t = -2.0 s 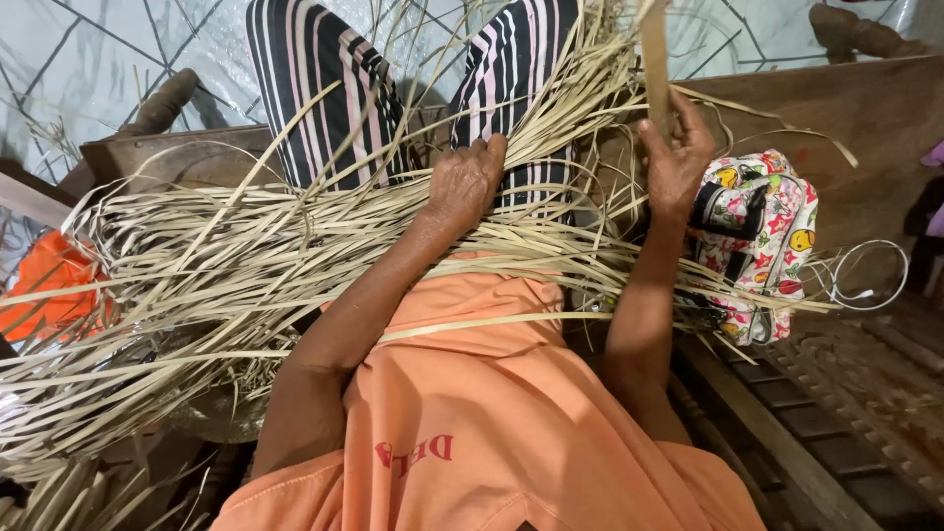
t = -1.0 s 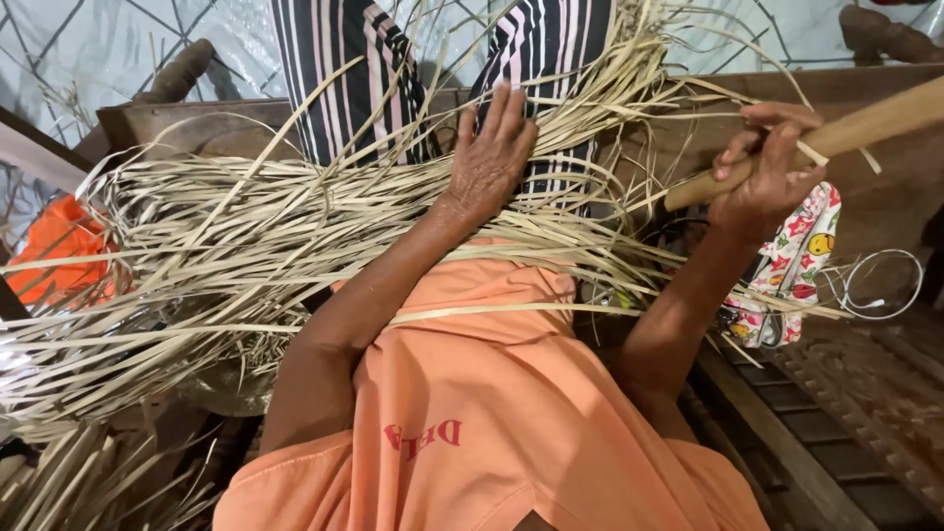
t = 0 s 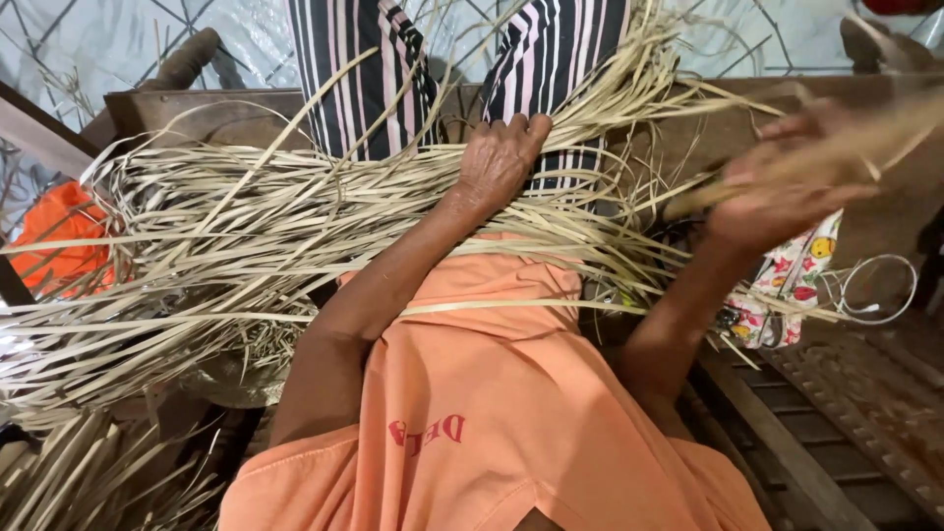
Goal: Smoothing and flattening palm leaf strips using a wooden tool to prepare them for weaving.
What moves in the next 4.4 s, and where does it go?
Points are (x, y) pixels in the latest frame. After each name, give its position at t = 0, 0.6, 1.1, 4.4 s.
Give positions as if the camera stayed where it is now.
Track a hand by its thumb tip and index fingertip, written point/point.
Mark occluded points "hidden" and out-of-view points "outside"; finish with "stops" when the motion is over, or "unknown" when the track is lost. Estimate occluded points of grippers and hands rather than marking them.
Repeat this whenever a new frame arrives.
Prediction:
flat wooden smoothing stick: (819, 159) (679, 90) (871, 168) (610, 117)
single dried palm leaf strip: (737, 100) (687, 99) (776, 134) (497, 153)
left hand: (517, 137)/(530, 127) (523, 136)/(535, 124) (520, 137)/(531, 117) (530, 210)/(564, 167)
right hand: (838, 180)/(858, 145) (632, 118)/(630, 116) (895, 143)/(909, 169) (537, 230)/(542, 219)

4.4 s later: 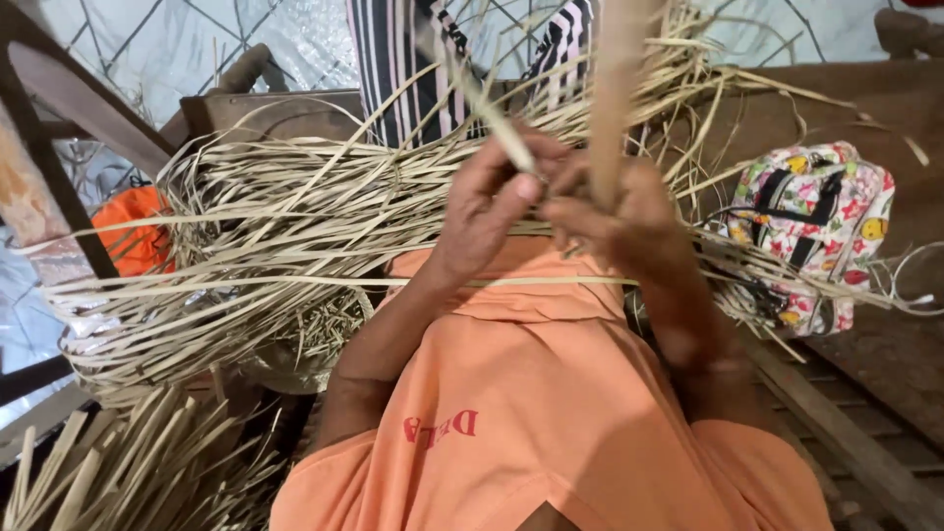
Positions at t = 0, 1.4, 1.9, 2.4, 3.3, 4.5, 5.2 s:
flat wooden smoothing stick: (612, 103) hidden hidden (506, 231) (674, 112) (436, 77) (403, 76)
single dried palm leaf strip: (509, 140) (510, 120) (493, 108) (464, 105) (444, 129) (415, 103) (404, 104)
left hand: (539, 186)/(570, 148) (264, 122)/(272, 110) (266, 110)/(271, 97) (314, 116)/(309, 104) (373, 127)/(377, 118) (379, 98)/(386, 106) (389, 89)/(402, 107)

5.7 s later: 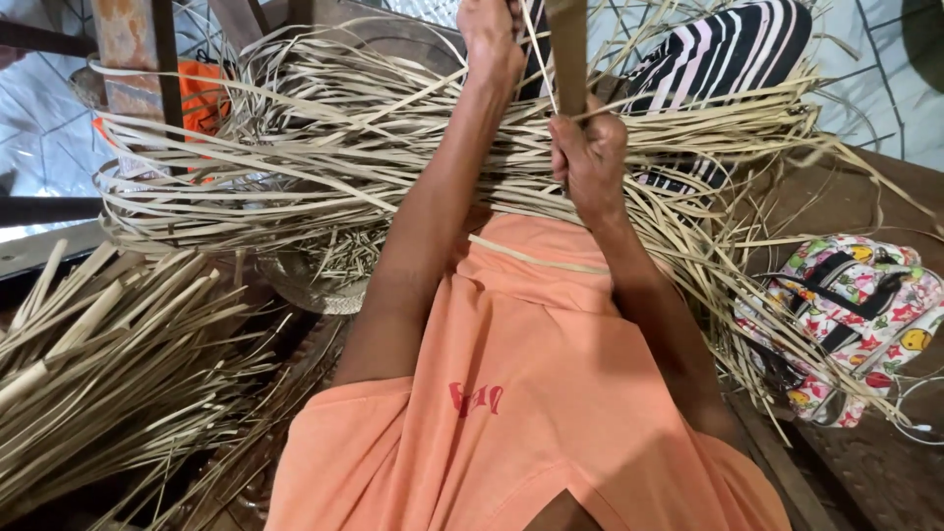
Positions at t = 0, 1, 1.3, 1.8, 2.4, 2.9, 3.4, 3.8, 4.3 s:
flat wooden smoothing stick: (569, 66) (583, 1) (550, 21) (673, 211) (576, 110) (499, 31) (482, 105) (589, 245) (717, 83)
single dried palm leaf strip: (549, 81) (567, 35) (567, 76) (548, 121) (522, 30) (570, 99) (550, 124) (548, 142) (558, 49)
left hand: outside (535, 4)/(550, 11) (523, 16)/(531, 19) outside outside (517, 1)/(517, 12) (500, 0)/(507, 11) outside outside
right hand: (554, 116)/(546, 112) (560, 44)/(558, 36) (543, 83)/(539, 74) (638, 245)/(640, 259) (795, 244)/(774, 243) (525, 74)/(565, 52) (520, 123)/(555, 127) (598, 253)/(628, 259) (650, 157)/(695, 105)

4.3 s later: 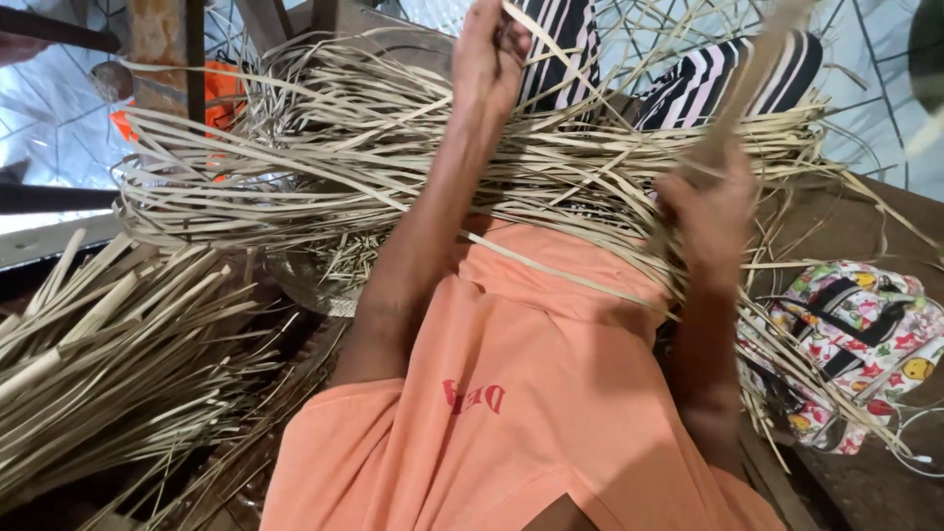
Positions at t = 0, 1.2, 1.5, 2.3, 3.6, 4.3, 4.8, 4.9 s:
flat wooden smoothing stick: (730, 111) (669, 135) (796, 206) (647, 99) (660, 97) (833, 252) (638, 60) (629, 59)
single dried palm leaf strip: (575, 71) (567, 122) (595, 153) (594, 114) (573, 96) (593, 88) (627, 104) (631, 102)
left hand: outside outside/(438, 5) outside (578, 94)/(598, 109) (517, 39)/(528, 42) outside (590, 71)/(607, 74) (587, 72)/(601, 75)
right hand: (662, 179)/(708, 130) (638, 182)/(634, 194) (744, 247)/(706, 277) (629, 131)/(614, 137) (628, 136)/(620, 170) (858, 253)/(834, 255) (612, 112)/(617, 96) (606, 112)/(606, 98)

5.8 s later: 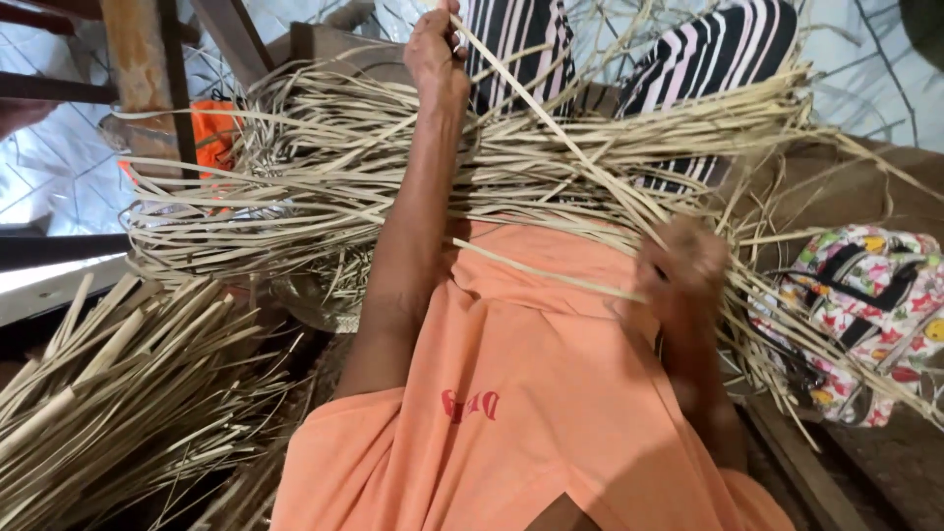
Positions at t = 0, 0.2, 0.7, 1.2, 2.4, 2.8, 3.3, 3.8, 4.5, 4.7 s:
flat wooden smoothing stick: (679, 265) (797, 269) (528, 40) (501, 147) (636, 86) (568, 49) (561, 88) (749, 168) (798, 105) (833, 141)
single dried palm leaf strip: (575, 150) (620, 136) (594, 154) (583, 173) (586, 93) (581, 94) (539, 126) (589, 163) (728, 130) (753, 151)
left hand: (447, 11)/(457, 12) (489, 11)/(496, 14) (544, 66)/(546, 72) (506, 36)/(514, 43) (500, 62)/(508, 63) (525, 74)/(532, 83) (470, 29)/(470, 38) (361, 2)/(368, 7) (586, 140)/(581, 94) (565, 90)/(546, 45)
right hand: (645, 247)/(655, 260) (695, 230)/(712, 219) (544, 93)/(583, 86) (527, 162)/(556, 166) (623, 97)/(609, 94) (545, 92)/(542, 84) (552, 150)/(547, 147) (682, 214)/(667, 235) (739, 138)/(731, 121) (775, 161)/(771, 148)

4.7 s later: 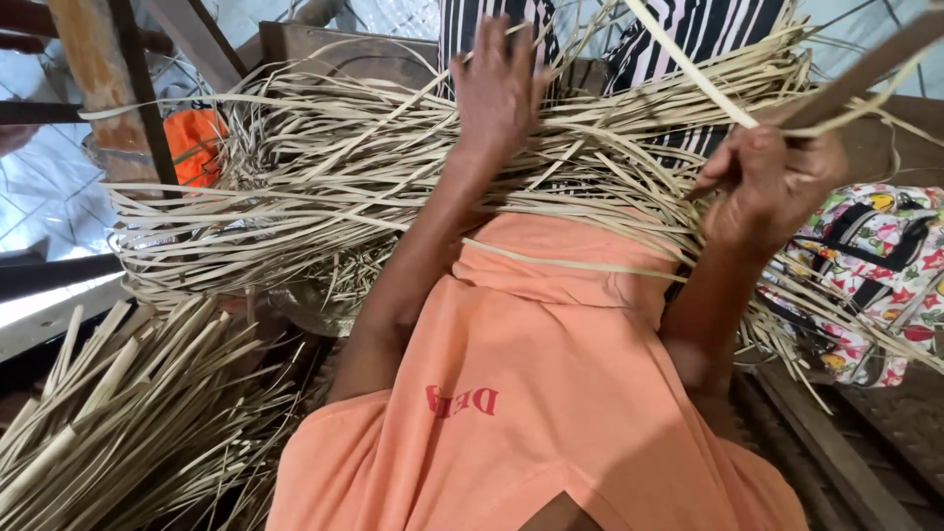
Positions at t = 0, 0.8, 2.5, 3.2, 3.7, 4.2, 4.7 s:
flat wooden smoothing stick: (826, 100) (731, 85) (591, 141) (622, 50) (503, 24) (480, 106) (583, 132)
single dried palm leaf strip: (740, 118) (662, 117) (542, 111) (573, 160) (571, 40) (563, 103) (542, 75)
left hand: (549, 68)/(526, 21) (552, 102)/(555, 95) outside (467, 3)/(469, 6) (509, 22)/(517, 9) (473, 4)/(476, 4) outside
right hand: (764, 127)/(760, 113) (686, 133)/(682, 127) (576, 187)/(581, 174) (568, 140)/(614, 91) (518, 69)/(531, 82) (505, 150)/(514, 144) (576, 177)/(571, 163)

